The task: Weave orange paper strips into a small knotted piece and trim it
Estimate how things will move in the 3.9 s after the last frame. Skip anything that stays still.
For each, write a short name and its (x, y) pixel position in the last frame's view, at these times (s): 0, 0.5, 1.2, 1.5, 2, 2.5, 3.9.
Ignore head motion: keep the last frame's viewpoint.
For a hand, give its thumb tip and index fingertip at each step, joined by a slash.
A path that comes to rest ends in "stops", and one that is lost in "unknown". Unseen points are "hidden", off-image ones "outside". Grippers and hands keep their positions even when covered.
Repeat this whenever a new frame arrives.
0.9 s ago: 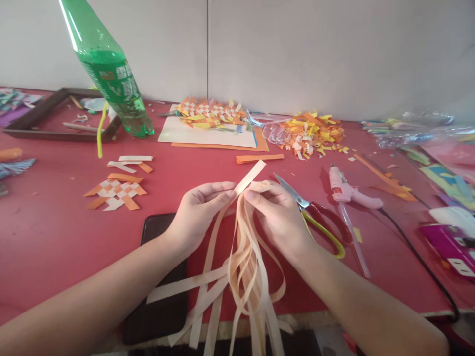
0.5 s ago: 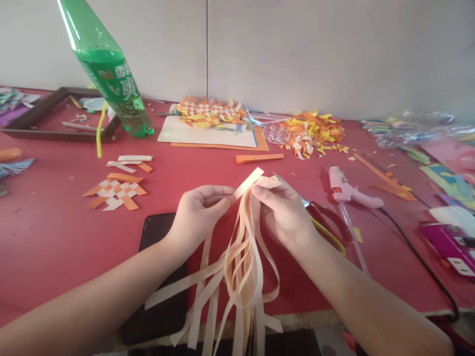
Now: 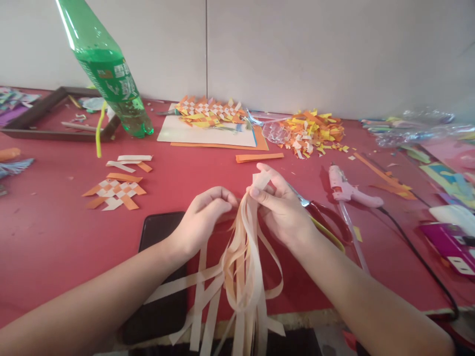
bundle of pale orange paper strips: (244, 259) (247, 268) (243, 271) (238, 274) (241, 274) (236, 269) (232, 268)
left hand: (235, 201)/(236, 203) (246, 202)/(232, 206) (244, 200)/(235, 206) (246, 203)/(235, 204) (248, 205)/(237, 207) (232, 189)/(226, 195) (235, 189)/(229, 195)
right hand: (249, 190)/(257, 169) (238, 209)/(243, 187) (247, 196)/(246, 184) (248, 197)/(247, 182) (250, 201)/(244, 198) (255, 203)/(251, 205) (235, 182)/(235, 180)

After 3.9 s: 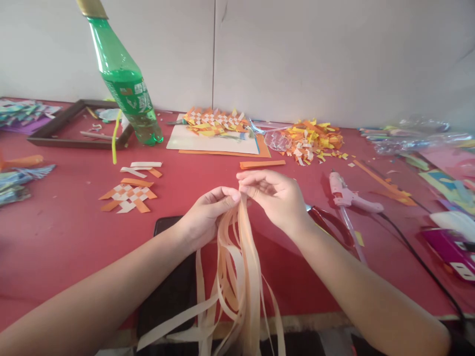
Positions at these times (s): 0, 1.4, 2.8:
bundle of pale orange paper strips: (240, 267) (239, 264) (258, 177)
left hand: (242, 194)/(236, 199) (247, 199)/(241, 203) (207, 173)/(214, 179)
right hand: (242, 187)/(242, 186) (250, 207)/(243, 183) (303, 98)/(299, 94)

